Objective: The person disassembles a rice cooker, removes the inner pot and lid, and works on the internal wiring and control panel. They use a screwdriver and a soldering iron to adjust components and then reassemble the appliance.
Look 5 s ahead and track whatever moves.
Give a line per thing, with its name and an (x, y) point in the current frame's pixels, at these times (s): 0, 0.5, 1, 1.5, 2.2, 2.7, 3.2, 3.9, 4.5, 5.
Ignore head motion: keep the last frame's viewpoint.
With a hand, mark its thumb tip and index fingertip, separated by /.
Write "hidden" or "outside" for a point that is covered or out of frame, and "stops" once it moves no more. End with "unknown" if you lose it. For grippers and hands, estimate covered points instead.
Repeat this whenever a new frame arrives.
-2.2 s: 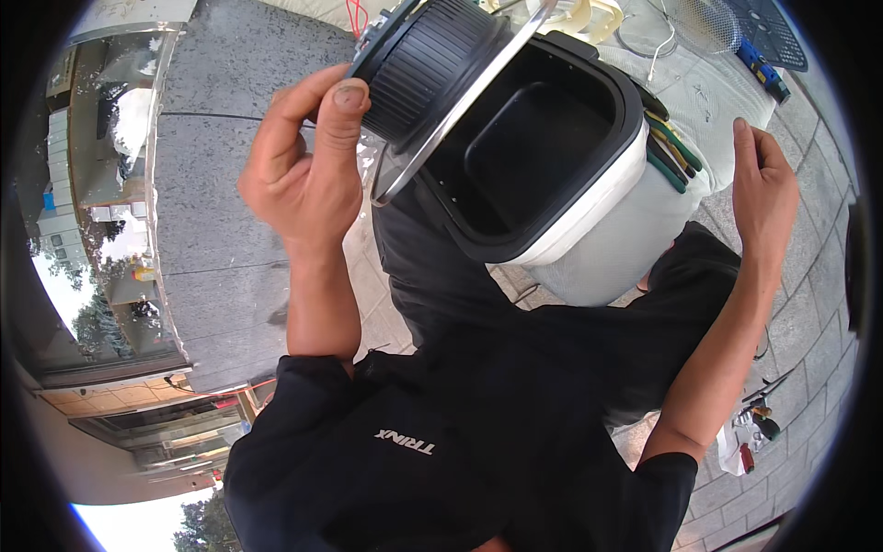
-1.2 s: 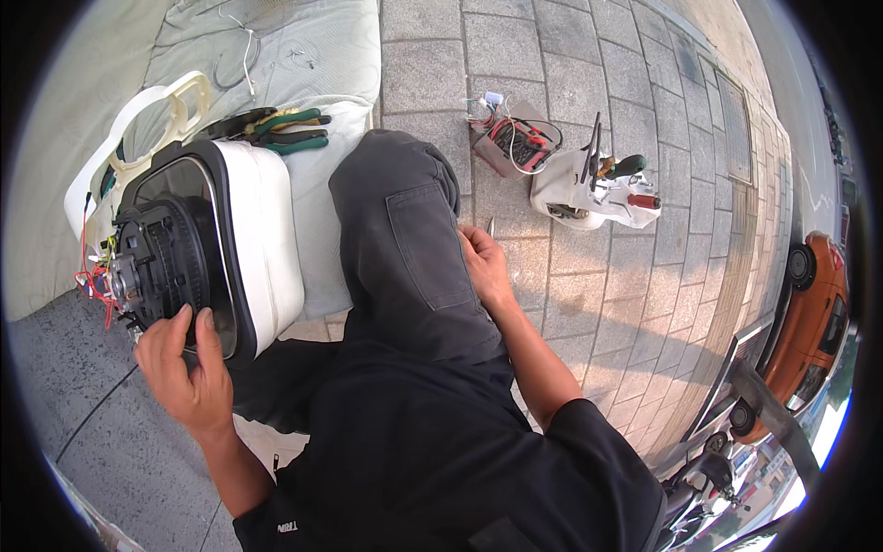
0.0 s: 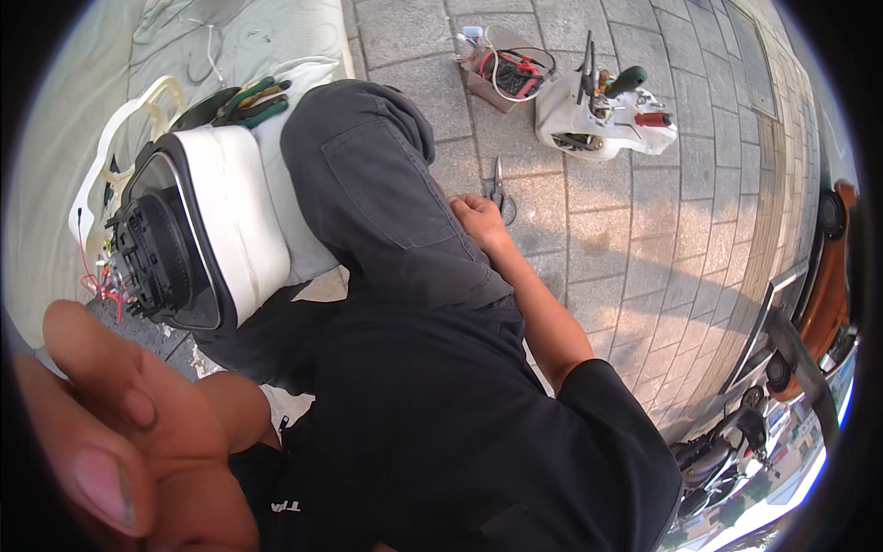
cooker lid with black motor assembly: (159, 251) (159, 251) (159, 251) (159, 251) (159, 251) (159, 251) (159, 251) (159, 251) (122, 265) (114, 291)
right hand: (451, 199)/(446, 206) (463, 196)/(459, 192) (463, 187)/(461, 183) (454, 82)/(454, 85) (310, 70)/(334, 30) (293, 96)/(299, 66) (222, 153)/(240, 140) (147, 231)/(164, 238) (67, 217)/(74, 215) (250, 86)/(257, 82)

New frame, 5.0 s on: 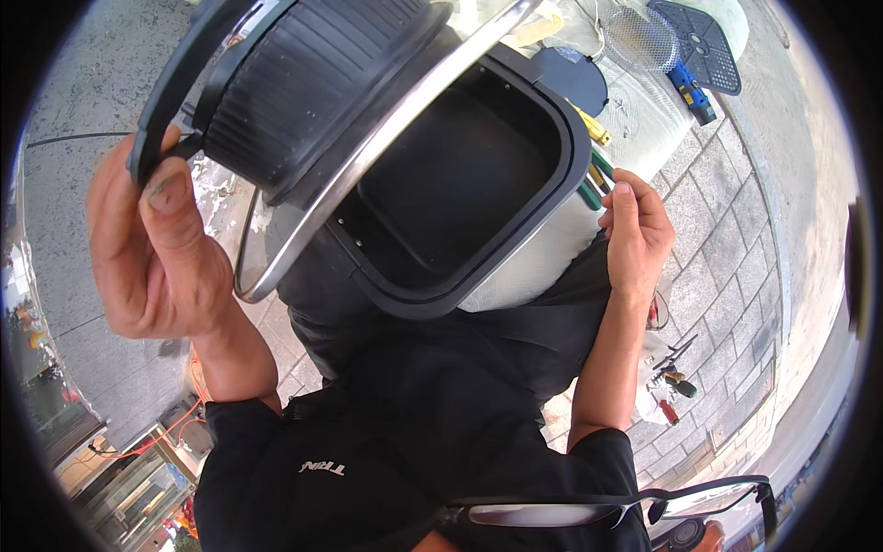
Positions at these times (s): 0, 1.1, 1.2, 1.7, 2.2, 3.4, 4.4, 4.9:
cooker lid with black motor assembly: (324, 97) (426, 157) stops
bunch of green and yellow-black pliers: (596, 179) (581, 153) (571, 151) (569, 148) (615, 199) (589, 172) stops
round metal mesh disc: (642, 39) (642, 39) (642, 39) (642, 39) (642, 39) (660, 37) (649, 103) (642, 100)
left hand: (156, 184)/(144, 140) (358, 307)/(352, 282) (284, 291)/(255, 254) (269, 270)/(258, 256) (273, 264)/(260, 249) (285, 257)/(273, 249) (281, 249)/(271, 241) (278, 259)/(266, 245)
right hand: (622, 184)/(615, 174) (603, 176)/(604, 168) (589, 172)/(596, 170) (591, 166)/(591, 181) (636, 214)/(624, 204) (674, 47)/(673, 53) (675, 123)/(670, 121) (699, 118)/(699, 125)

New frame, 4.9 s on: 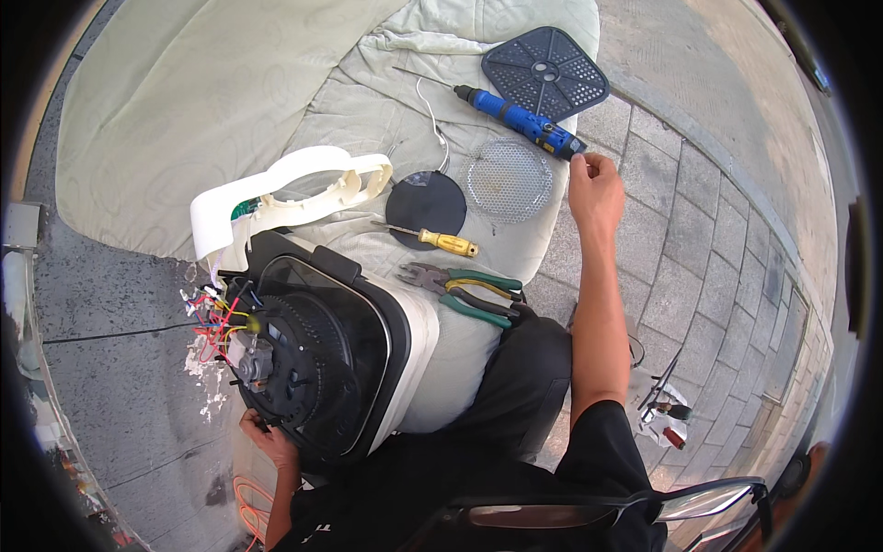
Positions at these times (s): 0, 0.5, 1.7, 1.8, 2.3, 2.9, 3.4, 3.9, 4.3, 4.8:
round metal mesh disc: (509, 181) (509, 181) (509, 181) (509, 181) (509, 181) (518, 90) (523, 77) stops
black perforated square tray: (545, 73) (544, 52) (512, 52) stops
blue electric screwdriver: (521, 120) (521, 120) (516, 75) (521, 69) (525, 88) (539, 124) stops
round black control panel: (425, 210) (425, 210) (425, 210) (425, 210) (425, 210) (425, 210) (426, 210) (424, 140) (451, 86) (450, 90)
left hand: (269, 420)/(257, 410) (271, 419)/(258, 411) (276, 419)/(258, 406) (279, 417)/(257, 408) (274, 420)/(260, 409) (272, 412)/(259, 409) (274, 413)/(260, 410) (275, 413)/(261, 410) (276, 414)/(258, 412) (281, 431)/(264, 427)
right hand: (579, 157)/(587, 160) (583, 59)/(582, 67) (546, 120)/(561, 102) (549, 99)/(562, 73) (559, 120)/(569, 103) (548, 75)/(542, 82) (453, 186)/(468, 185) (465, 140)/(476, 131) (479, 88)/(490, 83) (480, 102)/(481, 96)

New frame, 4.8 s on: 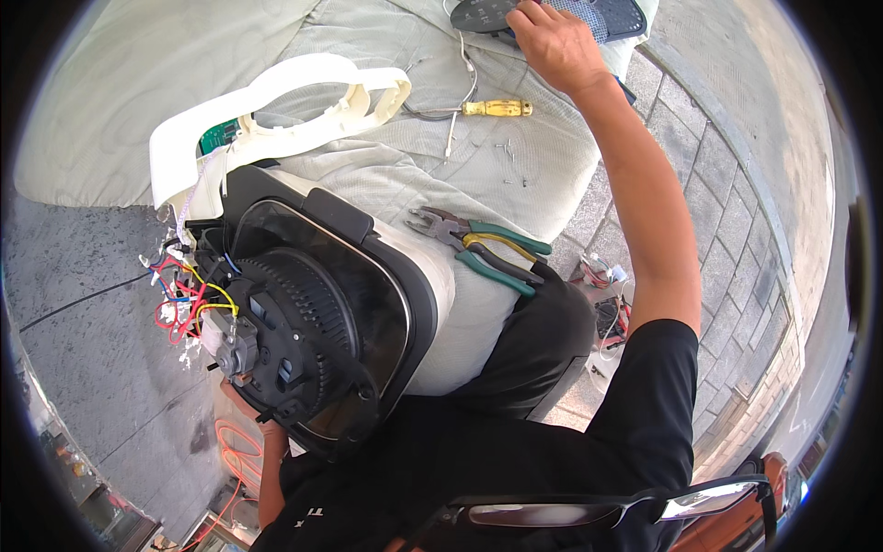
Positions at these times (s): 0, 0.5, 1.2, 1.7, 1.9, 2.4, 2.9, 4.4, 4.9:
yellow-handled screwdriver: (497, 108) (492, 109) (534, 127) (543, 122) stops
left hand: (265, 391)/(247, 387) (255, 372)/(239, 366) (262, 367)/(250, 364) (267, 369)/(254, 366) (269, 371)/(256, 368) (274, 373)/(259, 371) (274, 374)/(260, 372) (272, 374)/(259, 371) (168, 303)/(156, 295)
right hand: (520, 33)/(523, 27) (497, 116)/(494, 95) (538, 138)/(545, 118) (553, 220)/(561, 206) (571, 216)/(578, 207) (575, 218)/(584, 206) (570, 223)/(582, 208) (569, 224)/(584, 203) (305, 215)/(303, 143)

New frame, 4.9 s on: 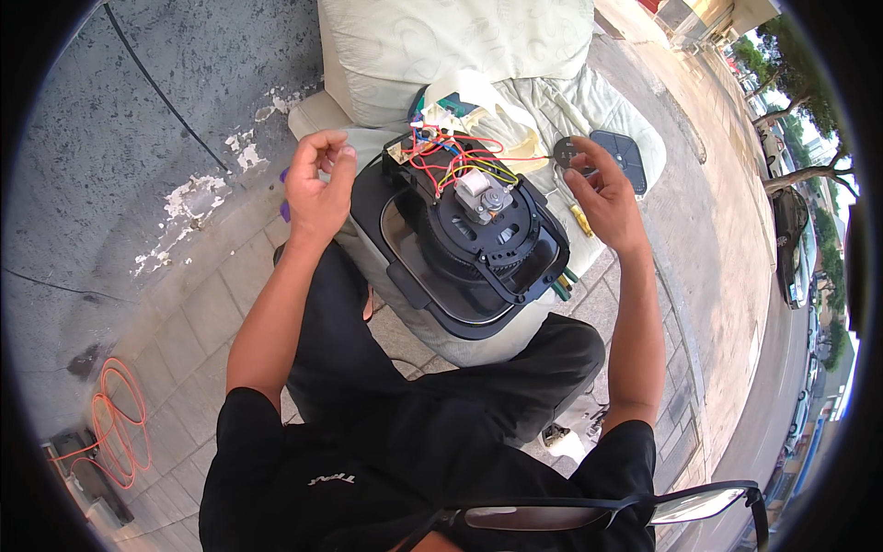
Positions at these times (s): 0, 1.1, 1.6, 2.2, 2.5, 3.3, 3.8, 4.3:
red wire with black tip: (524, 159) (491, 154) (531, 132) (527, 136) (520, 142) stops
black cover with green circuit board: (450, 105) (450, 105) (450, 105) (450, 105) (450, 105) (452, 119) (462, 88) (486, 98)
left hand: (346, 153)/(341, 138) (390, 128)/(392, 121) (371, 124)/(375, 118) (275, 119)/(281, 114) (247, 140)/(250, 136) (314, 111)/(324, 103) (420, 139)/(427, 135) (454, 161)/(451, 164)
right hand: (573, 173)/(574, 154) (504, 142)/(497, 149) (511, 133)/(515, 126) (477, 163)/(474, 156) (521, 54)/(526, 53) (470, 94)/(470, 106) (497, 86)/(487, 85) (520, 113)/(513, 106)

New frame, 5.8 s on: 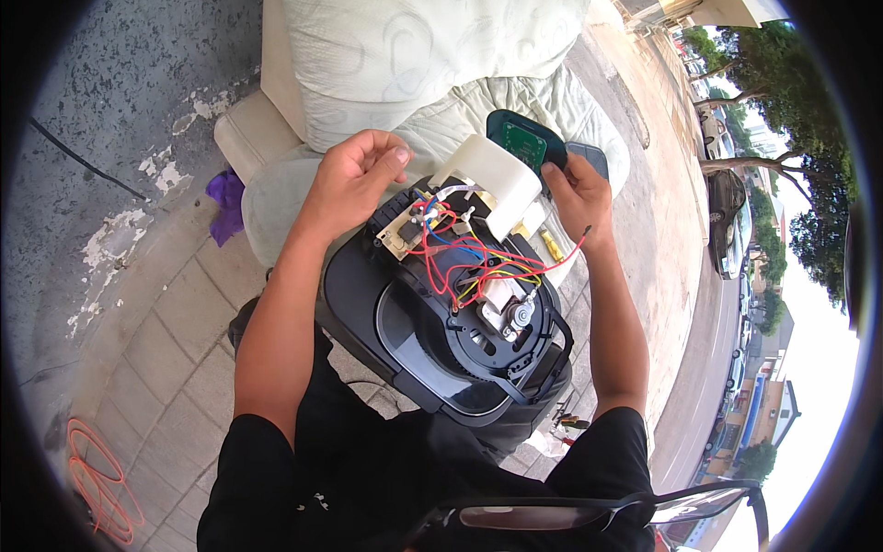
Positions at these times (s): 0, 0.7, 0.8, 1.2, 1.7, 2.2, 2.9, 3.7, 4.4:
black cover with green circuit board: (524, 142) (514, 150) (510, 145) (508, 141) (488, 115) (448, 124) (440, 127) (447, 134) (445, 135)
white plastic housing frame: (490, 182) (493, 182) (491, 179) (491, 177) (483, 160) (466, 143) (460, 143) (465, 144) (459, 139)
left hand: (403, 154)/(408, 155) (408, 157)/(411, 160) (408, 157)/(411, 161) (409, 161)/(413, 165) (403, 157)/(411, 161) (400, 156)/(406, 162) (384, 152)/(390, 158) (398, 139)/(402, 141) (398, 141)/(400, 149)
right hand: (547, 166)/(546, 160) (546, 206)/(544, 172) (544, 203)/(542, 169) (548, 198)/(546, 170) (541, 167)/(533, 149) (506, 118)/(478, 104) (481, 102)/(465, 102) (532, 164)/(529, 166) (467, 150)/(460, 155)

